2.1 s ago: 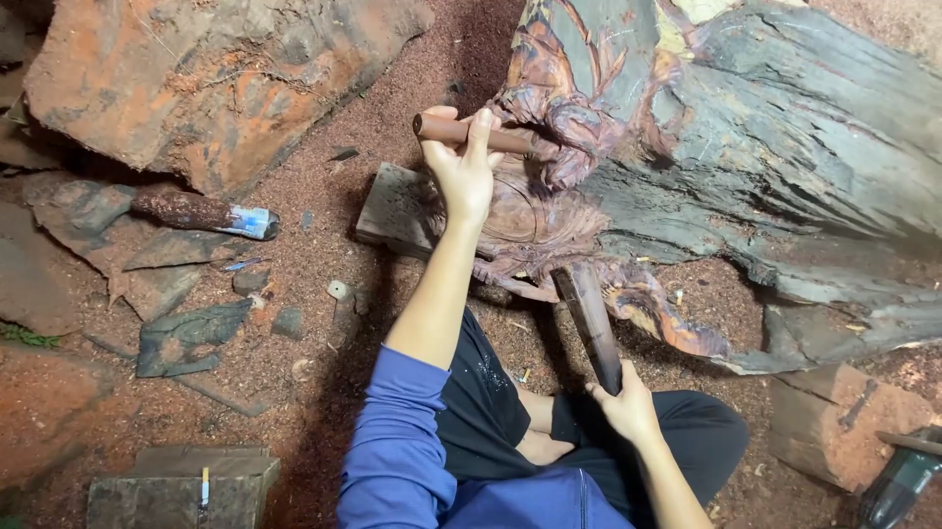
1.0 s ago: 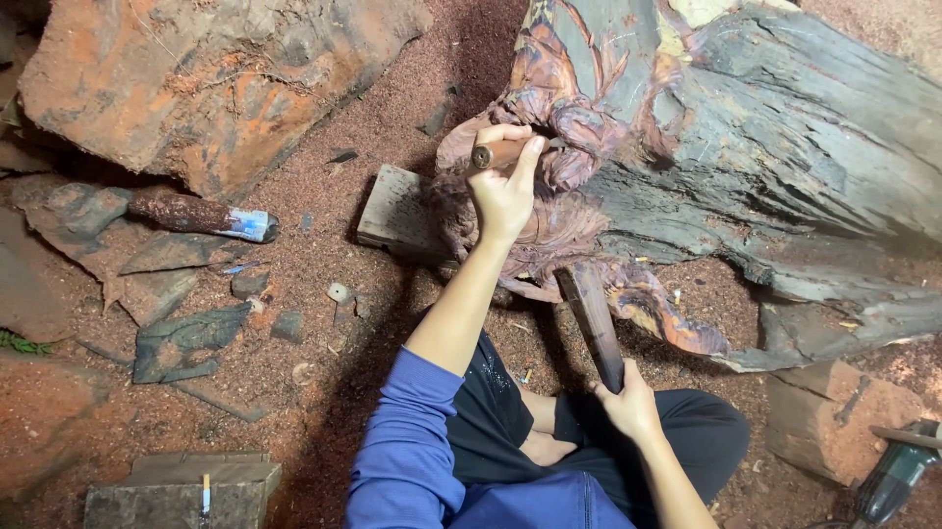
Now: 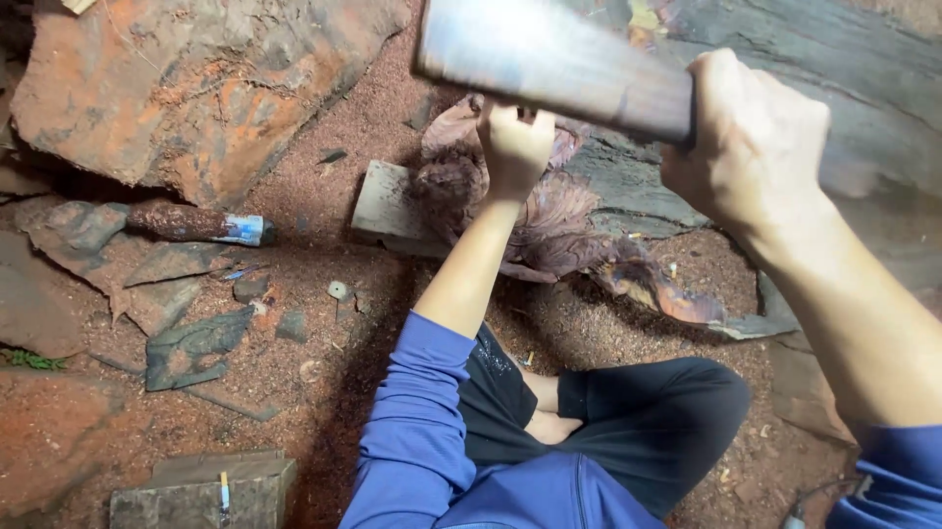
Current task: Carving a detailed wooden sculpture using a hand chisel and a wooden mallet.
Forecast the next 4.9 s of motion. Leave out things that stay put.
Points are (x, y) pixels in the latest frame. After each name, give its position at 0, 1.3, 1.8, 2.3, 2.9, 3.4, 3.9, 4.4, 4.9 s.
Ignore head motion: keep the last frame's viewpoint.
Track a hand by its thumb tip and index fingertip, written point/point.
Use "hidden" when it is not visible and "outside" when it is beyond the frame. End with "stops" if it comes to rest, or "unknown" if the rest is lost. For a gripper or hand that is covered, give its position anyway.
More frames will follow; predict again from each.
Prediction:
wooden-handled chisel: (525, 112) hidden hidden hidden (500, 87) (521, 98) (510, 113) (499, 129) (489, 143)
dark wooden mallet: (633, 91) (597, 91) (590, 97) (634, 82) (623, 17) (649, 50) (693, 138) (687, 115) (715, 154)
left hand: (547, 100)/(547, 91) (528, 127)/(528, 122) (529, 111)/(531, 118) (527, 112)/(516, 105) (535, 86)/(530, 81) (544, 89)/(536, 89) (526, 131)/(527, 149) (550, 125)/(550, 133) (516, 131)/(516, 131)
right hand: (686, 95)/(701, 79) (644, 100)/(653, 57) (645, 82)/(653, 55) (661, 48)/(672, 34) (649, 21)/(659, 26) (679, 33)/(676, 10) (746, 132)/(763, 134) (727, 100)/(737, 99) (731, 189)/(769, 165)

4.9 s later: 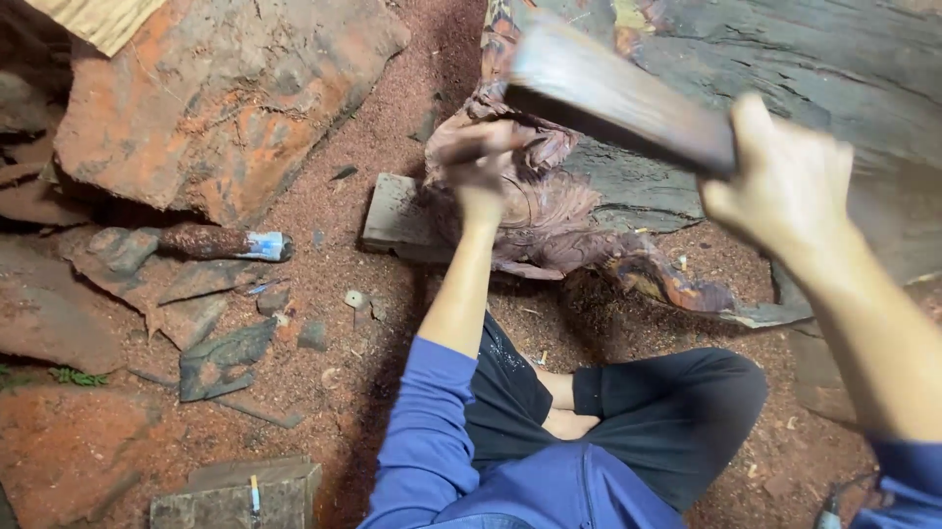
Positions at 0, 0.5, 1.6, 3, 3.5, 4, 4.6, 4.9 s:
wooden-handled chisel: (478, 145) (489, 178) (521, 188) (636, 160) (658, 156) (650, 124) (643, 97) (641, 92)
dark wooden mallet: (692, 135) (610, 322) (526, 278) (696, 314) (746, 330) (864, 271) (785, 131) (800, 100)
left hand: (502, 132)/(504, 132) (518, 156)/(510, 160) (541, 162)/(530, 167) (679, 140)/(670, 160) (687, 153)/(681, 146) (688, 114)/(676, 119) (673, 75)/(659, 88) (676, 61)/(657, 87)
right hand: (711, 168)/(745, 140) (586, 357)/(611, 326) (548, 334)/(562, 289) (667, 354)/(666, 328) (701, 382)/(709, 354) (788, 264)/(819, 229) (776, 199)/(805, 161) (784, 188)/(794, 166)

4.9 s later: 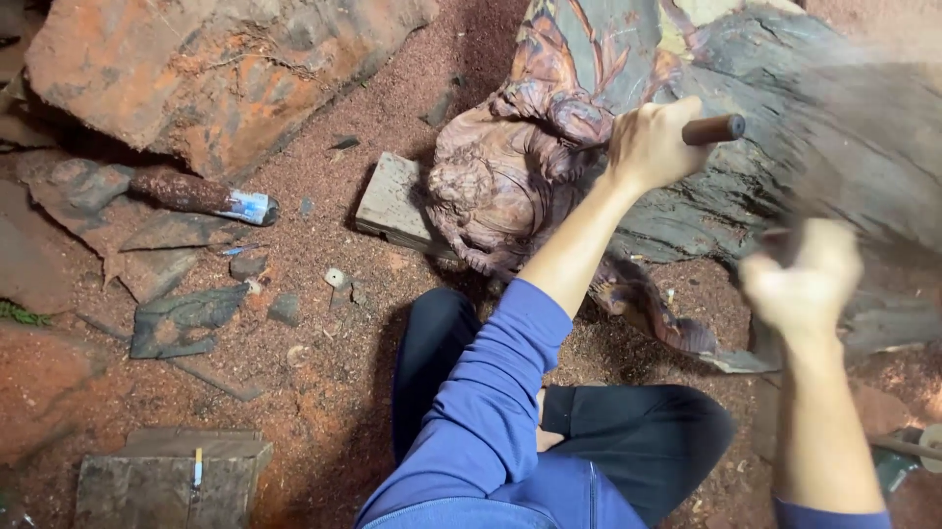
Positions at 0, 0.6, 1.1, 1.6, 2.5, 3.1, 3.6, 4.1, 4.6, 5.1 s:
wooden-handled chisel: (670, 137) (677, 129) (656, 200) (681, 176) (661, 160) (655, 155) (645, 148) (639, 153) (612, 148) (653, 193)
dark wooden mallet: (824, 184) (852, 202) (818, 319) (783, 354) (878, 308) (771, 197) (775, 201) (775, 211) (758, 261) (774, 336)
left hand: (712, 114)/(686, 135) (710, 114)/(694, 126) (707, 202)/(678, 201) (742, 165)/(707, 172) (704, 134)/(693, 144) (699, 132)/(688, 141) (689, 126)/(671, 148) (685, 128)/(666, 146) (659, 142)/(641, 165) (700, 181)/(688, 186)
right hand: (789, 266)/(803, 247) (810, 267)/(849, 243) (744, 355)/(770, 331) (704, 393)/(713, 388) (895, 286)/(926, 262) (774, 267)/(777, 254) (750, 281)/(771, 256) (747, 282)/(769, 265) (706, 329)/(722, 320) (693, 383)/(702, 371)

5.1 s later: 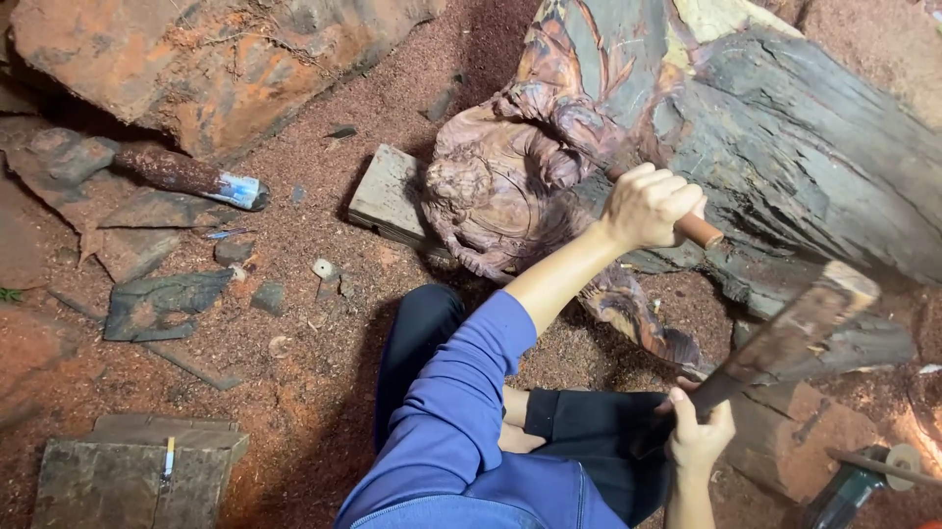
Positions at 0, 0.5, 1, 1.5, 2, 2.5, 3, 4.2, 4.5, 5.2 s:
wooden-handled chisel: (655, 204) (661, 197) (656, 202) (639, 201) (628, 208) (625, 202) (626, 203) (532, 166) (525, 186) (528, 208)
dark wooden mallet: (758, 353) (758, 306) (715, 274) (705, 274) (707, 282) (710, 287) (749, 291) (593, 356) (484, 386) (482, 317)
left hand: (701, 195)/(688, 200) (705, 185)/(690, 193) (684, 199)/(682, 193) (666, 208)/(672, 193) (657, 205)/(657, 196) (653, 208)/(651, 195) (664, 209)/(653, 203) (564, 149)/(551, 173) (563, 177)/(552, 187) (565, 190)/(556, 201)
right hand: (677, 394)/(687, 383) (694, 329)/(707, 323) (644, 324)/(655, 327) (641, 332)/(654, 336) (645, 336)/(658, 334) (633, 331)/(648, 336) (644, 333)/(658, 337) (573, 412)/(596, 396) (538, 442)/(553, 396) (514, 391)/(532, 358)

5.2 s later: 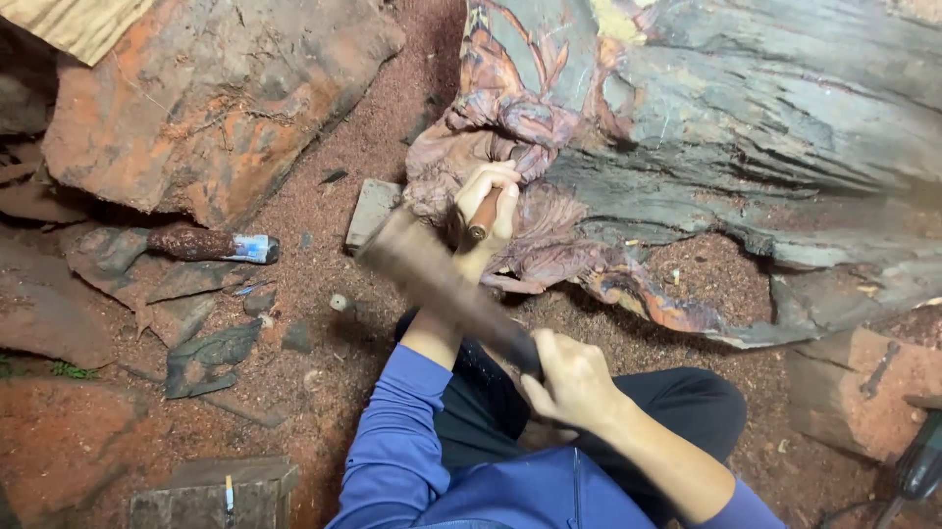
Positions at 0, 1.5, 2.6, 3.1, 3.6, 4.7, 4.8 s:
wooden-handled chisel: (487, 206) (604, 147) (587, 110) (591, 116) (590, 107) (587, 136) (585, 133)
dark wooden mallet: (478, 316) (859, 253) (873, 203) (869, 215) (846, 206) (859, 187) (872, 211)
left hand: (516, 180)/(513, 192) (663, 124)/(645, 141) (624, 74)/(614, 104) (627, 74)/(617, 97) (624, 65)/(615, 88) (618, 98)/(617, 123) (616, 93)/(614, 117)
right hand: (524, 379)/(535, 344) (762, 306)/(790, 273) (833, 193)/(837, 161) (837, 180)/(842, 164) (833, 182)/(829, 153) (789, 240)/(813, 203) (809, 217)/(833, 188)

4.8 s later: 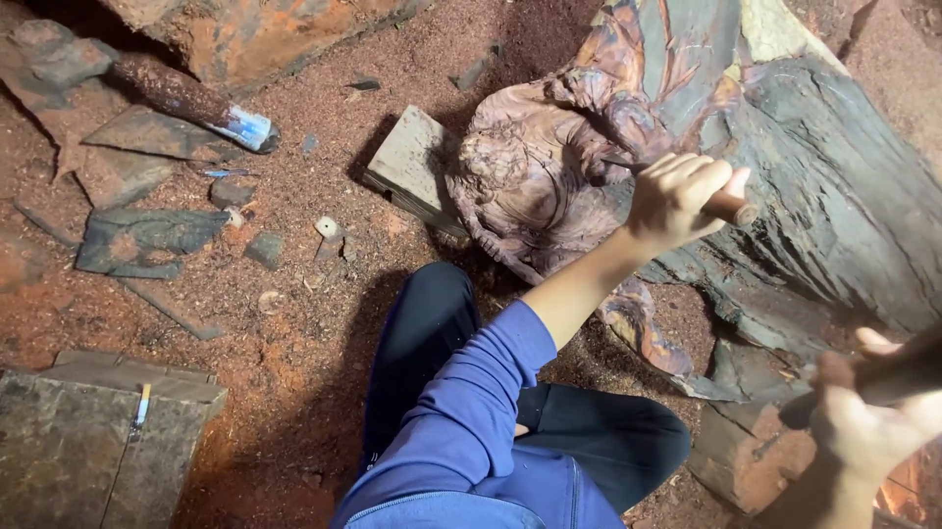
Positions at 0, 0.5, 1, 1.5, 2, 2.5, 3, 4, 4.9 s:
wooden-handled chisel: (683, 188) (690, 176) (665, 163) (659, 162) (565, 317) (552, 333) (561, 321) (577, 297) (593, 261)
dark wooden mallet: (890, 375) (877, 357) (775, 214) (778, 239) (600, 405) (558, 375) (548, 373) (552, 401) (524, 345)
left hand: (742, 167)/(718, 187) (739, 143)/(717, 168) (720, 134)/(704, 151) (698, 172)/(686, 187) (606, 339)/(581, 342) (590, 347)/(566, 354) outside (589, 310)/(590, 315) (595, 299)/(584, 293)
right hand: (829, 356)/(866, 341) (825, 330)/(834, 318) (808, 305)/(838, 287) (755, 325)/(786, 318) (575, 449)/(582, 444) (524, 420)/(534, 414) (513, 420)/(518, 411) (518, 444)/(530, 427) (548, 380)/(560, 373)

